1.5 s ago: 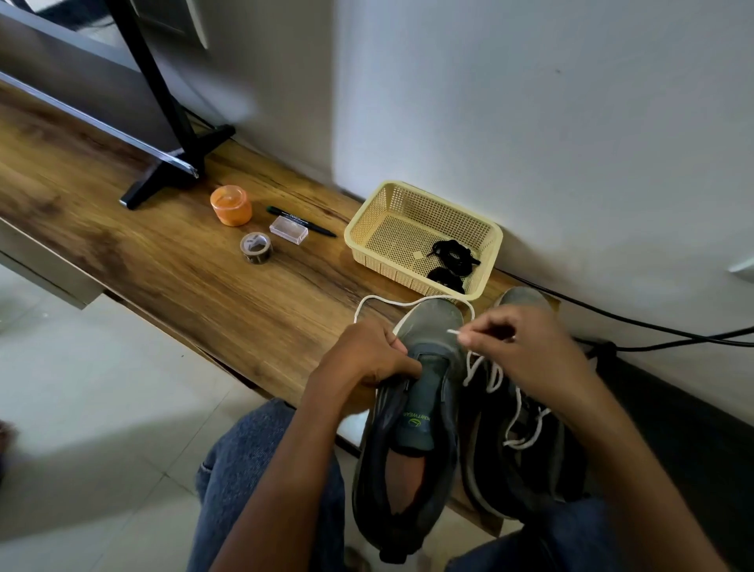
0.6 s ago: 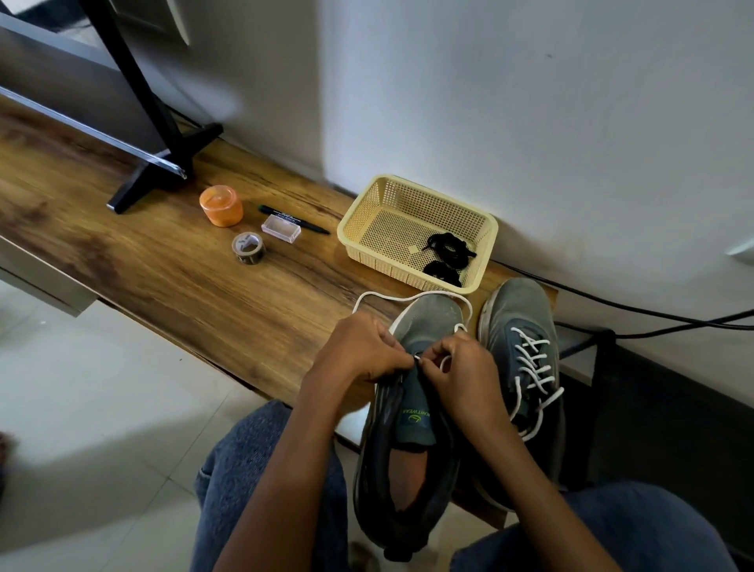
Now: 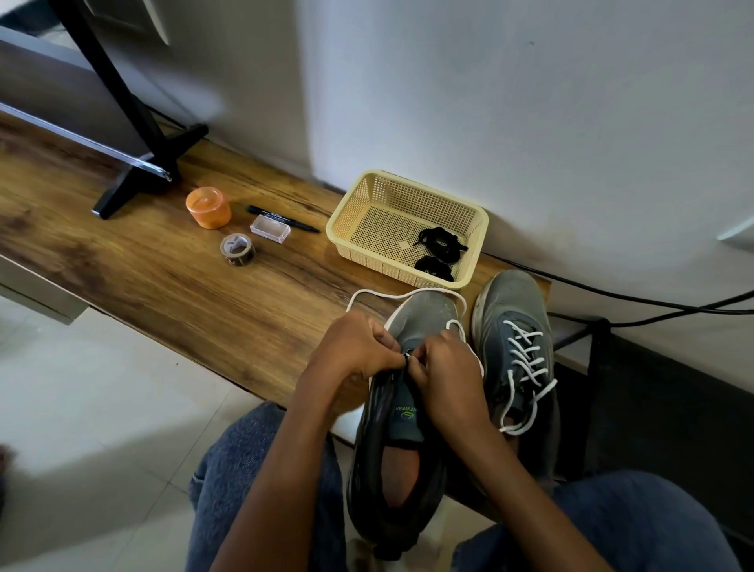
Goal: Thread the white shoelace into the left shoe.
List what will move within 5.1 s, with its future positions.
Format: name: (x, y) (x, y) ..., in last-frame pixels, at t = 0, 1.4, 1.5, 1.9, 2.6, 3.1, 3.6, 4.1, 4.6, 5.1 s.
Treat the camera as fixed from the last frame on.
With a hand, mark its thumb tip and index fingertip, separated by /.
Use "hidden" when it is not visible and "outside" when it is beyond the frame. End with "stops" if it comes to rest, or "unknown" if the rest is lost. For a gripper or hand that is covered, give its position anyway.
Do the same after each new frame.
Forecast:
left hand: (401, 360)/(402, 351) (398, 360)/(404, 356) (396, 358)/(404, 356) (397, 357)/(398, 358) (401, 361)/(402, 355) (390, 344)/(394, 350) (396, 338)/(403, 344) (389, 338)/(397, 349) (398, 348)/(400, 352) (393, 348)/(398, 357)
right hand: (414, 353)/(416, 359) (409, 364)/(411, 366) (413, 379)/(413, 368) (424, 371)/(427, 363) (418, 362)/(416, 362) (416, 351)/(417, 358) (417, 367)/(417, 360) (418, 359)/(421, 358) (411, 367)/(415, 361) (414, 350)/(418, 351)

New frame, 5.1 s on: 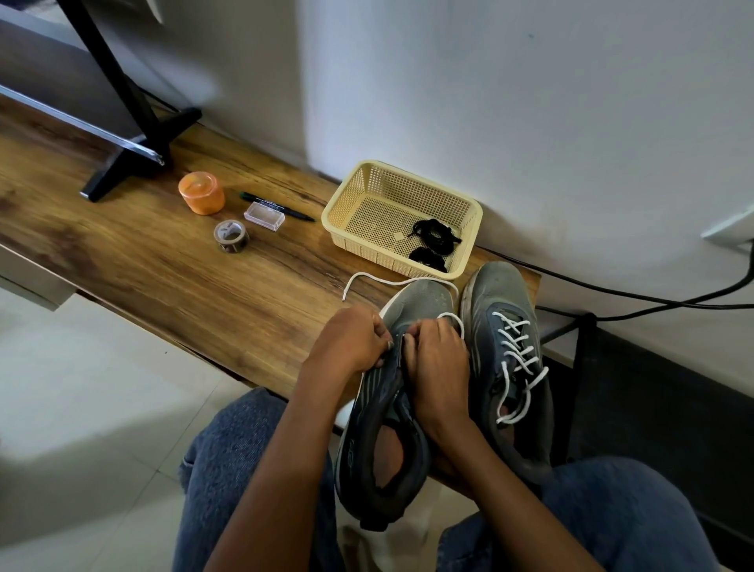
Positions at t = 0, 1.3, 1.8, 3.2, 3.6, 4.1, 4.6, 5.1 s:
white shoelace: (415, 280) (389, 315) (356, 299) (396, 320) (384, 317) (403, 332) (405, 318) (409, 312)
left hand: (387, 336)/(391, 345) (362, 284)/(364, 290) (247, 234)/(250, 229) (379, 281)/(382, 294) (334, 250)/(335, 249) (364, 270)/(349, 256) (415, 332)/(401, 323) (414, 307)/(405, 310)
right hand: (408, 338)/(411, 339) (415, 351)/(427, 333) (422, 353)/(430, 343) (424, 348)/(432, 352) (435, 332)/(440, 335) (450, 324)/(438, 323) (408, 311)/(409, 327) (410, 303)/(410, 324)

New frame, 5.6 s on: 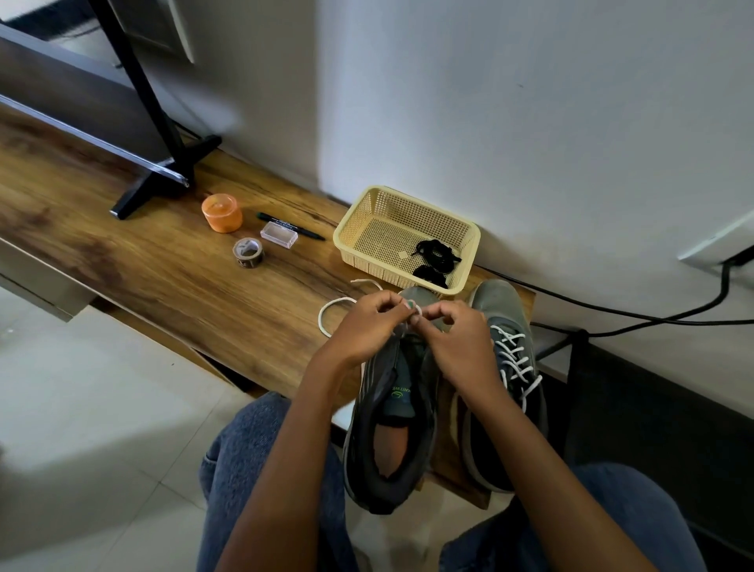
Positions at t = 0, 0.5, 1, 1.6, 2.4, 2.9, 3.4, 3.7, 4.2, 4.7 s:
white shoelace: (412, 308) (421, 318) (419, 321) (418, 322) (417, 322) (418, 319) (431, 322) (434, 324) (435, 319) (449, 326)
left hand: (414, 305)/(417, 316) (420, 323)/(425, 318) (417, 336)/(415, 331) (418, 331)/(408, 326) (426, 329)/(417, 322) (424, 325)/(417, 321) (418, 323)/(410, 326) stops
right hand: (408, 309)/(410, 316) (436, 295)/(430, 308) (420, 297)/(419, 302) (408, 289)/(417, 300) (418, 278)/(443, 301) (426, 275)/(432, 291) (457, 277)/(473, 302) (489, 249)/(478, 275) (552, 235)/(523, 261) (535, 308)/(573, 324)

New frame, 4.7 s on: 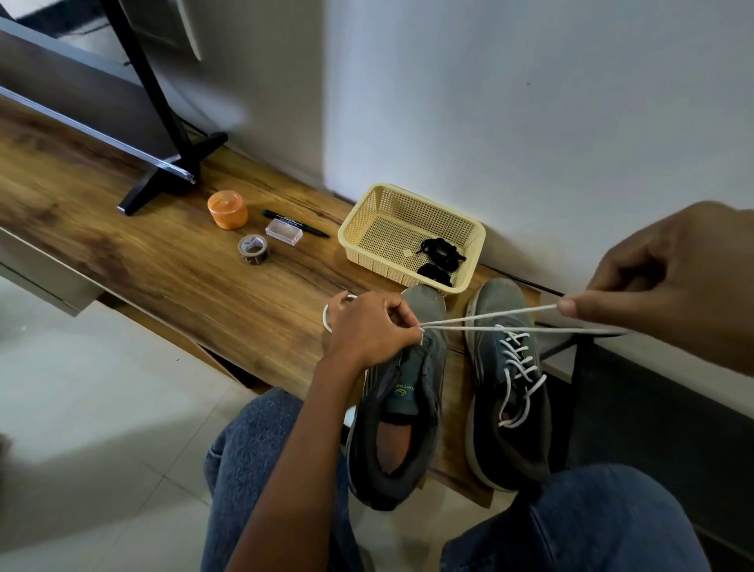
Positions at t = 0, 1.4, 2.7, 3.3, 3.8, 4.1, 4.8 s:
white shoelace: (454, 324) (422, 320) (437, 320) (426, 326) (410, 298) (401, 304) (385, 358)
left hand: (424, 323)/(412, 324) (421, 318)/(419, 312) (441, 290)/(446, 276) (440, 294)/(443, 290) (356, 245)/(361, 235) (347, 241)/(353, 232) (422, 302)/(430, 299)
right hand: (541, 307)/(579, 323) (419, 323)/(420, 321) (451, 273)/(440, 286) (433, 294)/(428, 300) (450, 336)/(450, 317) (439, 320)/(441, 316) (431, 350)/(409, 343)

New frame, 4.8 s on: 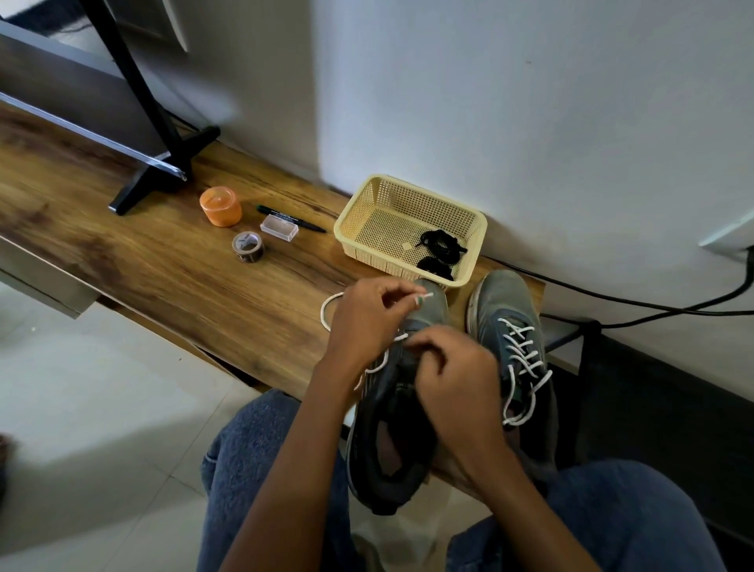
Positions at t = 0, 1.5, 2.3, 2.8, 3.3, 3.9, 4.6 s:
white shoelace: (384, 356) (335, 337) (334, 335) (333, 335) (335, 335) stops
left hand: (421, 298)/(430, 295) (425, 337)/(422, 338) (419, 348)/(419, 350) (422, 340)/(418, 345) (415, 340)/(416, 347) (418, 350)/(428, 353) (413, 353)/(421, 352)
right hand: (431, 348)/(408, 341) (444, 362)/(426, 353) (445, 360)/(431, 351) (444, 354)/(431, 351) (410, 382)/(426, 346) (420, 386)/(431, 353) (431, 388)/(434, 353)

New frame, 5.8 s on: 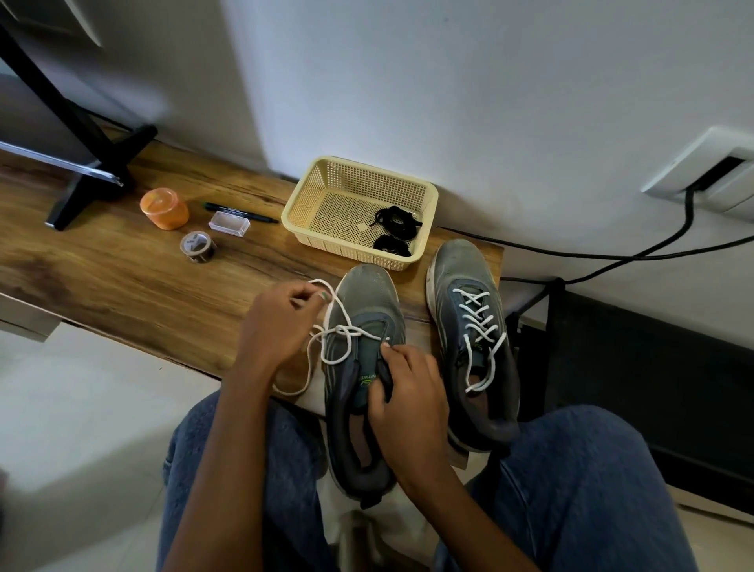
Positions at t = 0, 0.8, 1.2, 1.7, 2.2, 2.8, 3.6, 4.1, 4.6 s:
grey sneaker with green tongue logo: (364, 380) (362, 380) (363, 381) (365, 381) (360, 381) (360, 383) (376, 382) stops
white shoelace: (333, 330) (337, 306) (347, 323) (291, 317) (299, 329) (300, 328) (290, 322) (295, 337) (295, 336)
left hand: (325, 291)/(331, 299) (353, 353)/(361, 345) (375, 334)/(372, 323) (381, 334)/(373, 337) (368, 342)/(369, 342) (370, 332)/(373, 333) (373, 321)/(372, 323) stops
right hand: (378, 381)/(383, 349) (377, 374)/(380, 348) (382, 362)/(384, 345) (391, 365)/(392, 338) (384, 356)/(389, 313) (375, 390)/(378, 346) (395, 333)/(383, 325) stops

